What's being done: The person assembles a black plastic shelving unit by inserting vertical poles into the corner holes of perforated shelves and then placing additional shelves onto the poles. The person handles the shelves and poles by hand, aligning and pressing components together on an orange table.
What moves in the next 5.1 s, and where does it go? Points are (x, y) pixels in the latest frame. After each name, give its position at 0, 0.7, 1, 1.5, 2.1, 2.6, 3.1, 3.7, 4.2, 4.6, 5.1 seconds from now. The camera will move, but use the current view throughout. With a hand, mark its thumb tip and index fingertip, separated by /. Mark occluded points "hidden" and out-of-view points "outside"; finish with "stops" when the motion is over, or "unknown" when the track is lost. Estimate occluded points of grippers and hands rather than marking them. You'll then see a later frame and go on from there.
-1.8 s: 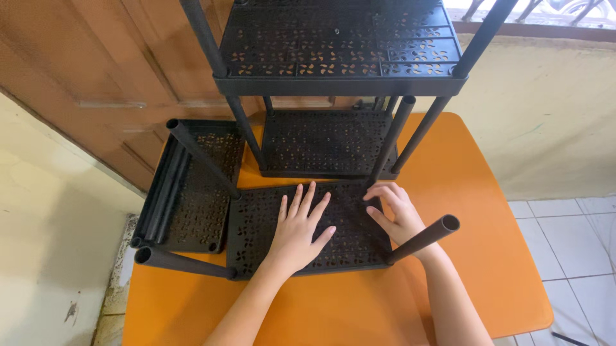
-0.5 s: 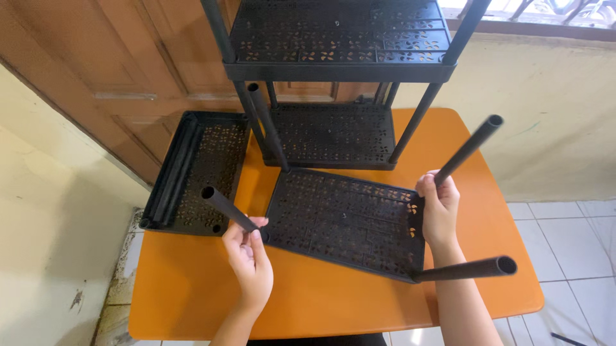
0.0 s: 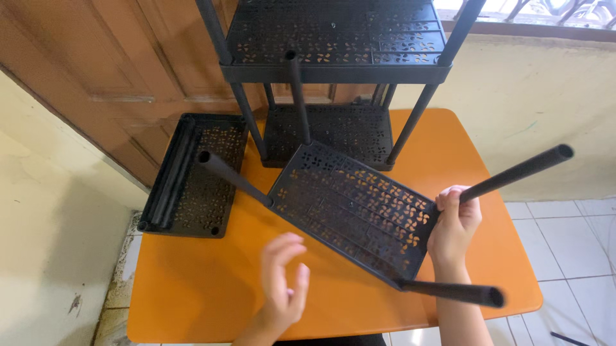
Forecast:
black perforated shelf with four upright poles: (351, 211) (351, 211) (335, 220) (286, 243) (230, 247) (244, 245) (303, 242) (334, 217) (336, 216) stops
left hand: (306, 263)/(296, 242) (388, 312)/(395, 288) (380, 308)/(379, 298) (246, 324)/(259, 327) (123, 277)/(140, 264) (140, 269)/(156, 258) (185, 233)/(187, 213) (249, 247)/(260, 254) (216, 238)/(238, 254) (239, 242)/(258, 237) (249, 254)/(266, 251)
right hand: (453, 189)/(451, 194) (450, 209)/(447, 212) (425, 211)/(423, 215) (342, 301)/(352, 284) outside/(200, 343) (269, 254)/(255, 217) (309, 286)/(324, 229) (333, 260)/(354, 211) (335, 259)/(357, 211) (403, 230)/(453, 236) (429, 227)/(429, 237)

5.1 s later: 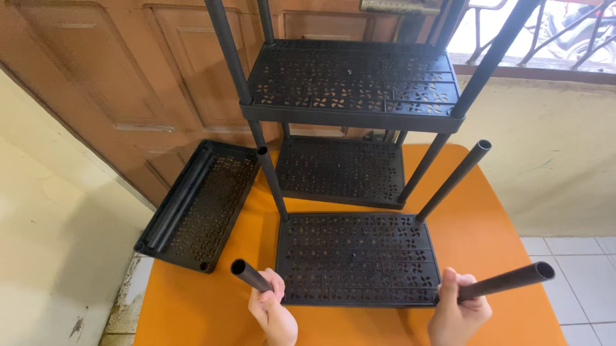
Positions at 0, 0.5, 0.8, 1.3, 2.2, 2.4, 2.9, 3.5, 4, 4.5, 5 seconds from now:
left hand: (265, 297)/(280, 292) (271, 268)/(259, 303) (243, 262)/(271, 290) (250, 249)/(266, 265) (232, 257)/(238, 279) (231, 254)/(253, 274) (241, 271)/(260, 271) (207, 263)/(252, 274) (213, 238)/(239, 277) (242, 297)/(270, 296) (252, 258)/(247, 300)
right hand: (450, 272)/(450, 283) (435, 290)/(461, 300) (435, 282)/(449, 290) (532, 236)/(496, 256) (533, 252)/(518, 269) (533, 267)/(495, 247) (465, 234)/(469, 266) (482, 292)/(503, 281) (472, 275)/(493, 278) (436, 265)/(434, 291) (422, 289)/(448, 305)

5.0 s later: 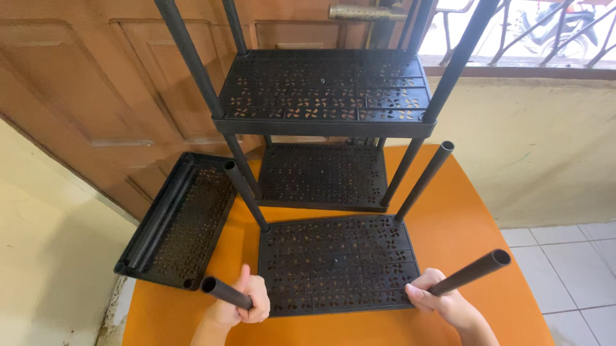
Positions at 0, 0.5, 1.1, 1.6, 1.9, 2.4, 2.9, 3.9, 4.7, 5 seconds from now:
left hand: (236, 267)/(234, 309) (247, 317)/(254, 296) (228, 279)/(244, 307) (233, 269)/(238, 306) (222, 299)/(236, 275) (202, 271)/(238, 290) (206, 262)/(212, 297) (206, 263)/(222, 290) (186, 270)/(207, 294) (240, 290)/(247, 289)
right hand: (410, 289)/(437, 304) (413, 277)/(420, 286) (424, 270)/(433, 296) (432, 287)/(438, 295) (420, 283)/(433, 276) (511, 268)/(459, 283) (490, 239)/(478, 281) (505, 237)/(479, 269) (510, 253)/(491, 272) (420, 261)/(421, 263)

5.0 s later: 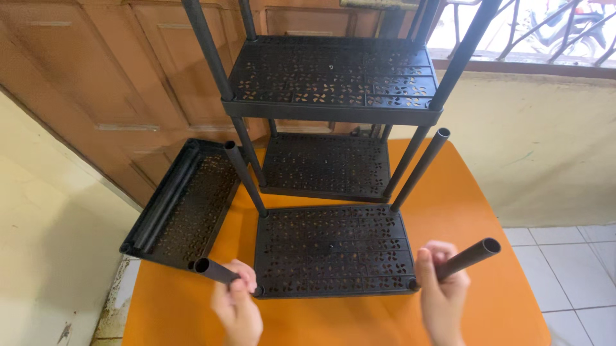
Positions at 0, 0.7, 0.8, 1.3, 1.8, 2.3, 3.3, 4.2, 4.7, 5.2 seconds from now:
black perforated shelf with four upright poles: (333, 250) (334, 255) (334, 254) (329, 246) (328, 261) (331, 265) (325, 253) (327, 262) (325, 249) (325, 253)
left hand: (242, 280)/(249, 280) (260, 299)/(245, 304) (258, 299)/(242, 301) (253, 269)/(242, 276) (268, 220)/(253, 201) (268, 206)/(253, 222) (227, 185)/(235, 179) (202, 176)/(224, 201) (200, 145)/(223, 166) (224, 144)/(215, 176)
right hand: (422, 255)/(423, 257) (406, 287)/(435, 296) (406, 286)/(434, 293) (409, 219)/(416, 196) (392, 200)/(391, 207) (386, 205)/(401, 217) (398, 176)/(399, 173) (457, 154)/(436, 185) (436, 131)/(419, 148) (418, 130)/(434, 159)

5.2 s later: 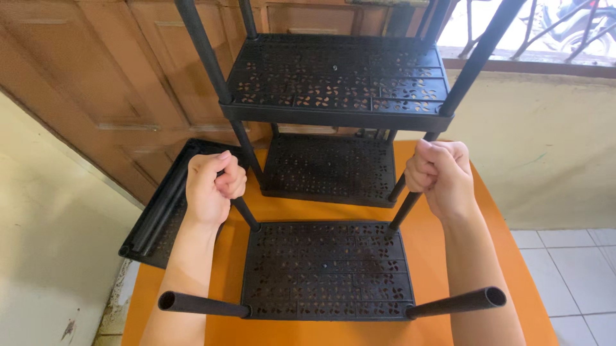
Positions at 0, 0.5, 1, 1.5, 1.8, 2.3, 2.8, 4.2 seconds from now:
black perforated shelf with four upright poles: (326, 268) (330, 270) (344, 254) stops
black perforated tray shelf without poles: (183, 207) (183, 207) (194, 206) (200, 224) stops
bunch of black plastic poles: (162, 204) (162, 204) (162, 204) (175, 220) (178, 219) (186, 220) (183, 226) (354, 286)
left hand: (223, 152)/(214, 186) (196, 190)/(188, 177) (180, 230)/(145, 213) (188, 246)/(155, 238) (192, 241)/(160, 242) (202, 246)/(172, 244) (198, 243)/(194, 237) (353, 327)/(347, 269)
right hand: (428, 141)/(444, 173) (402, 201)/(400, 192) (427, 209)/(422, 193) (508, 230)/(509, 214) (532, 262)/(528, 257) (427, 322)/(453, 327) (391, 306)/(397, 309) (362, 289)/(336, 261)

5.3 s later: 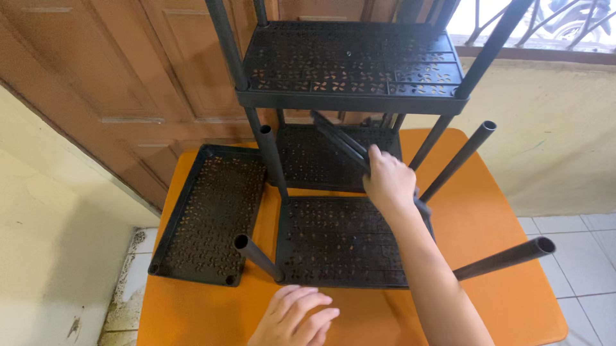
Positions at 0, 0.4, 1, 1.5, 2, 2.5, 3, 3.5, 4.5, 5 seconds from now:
black perforated tray shelf without poles: (212, 213) (212, 213) (212, 213) (212, 213) (212, 213) (212, 213) (200, 217) (198, 226) (112, 192) hidden
bunch of black plastic poles: (368, 163) (339, 152) (343, 158) stops
left hand: (326, 321)/(331, 309) (282, 311)/(286, 311) (268, 311)/(269, 309) (261, 312)/(261, 312) (238, 281)/(220, 266) (243, 283)/(219, 254) (219, 282)/(211, 276) (229, 278)/(205, 261) (26, 297)/(35, 300) unknown
right hand: (368, 177)/(372, 156) (353, 151)/(339, 138) (352, 176)/(346, 141) (335, 185)/(347, 137) (334, 184)/(342, 140) (344, 215)/(356, 167) (360, 296)/(354, 241) (362, 298)/(357, 250) (367, 288)/(360, 243) (364, 245)/(362, 197)

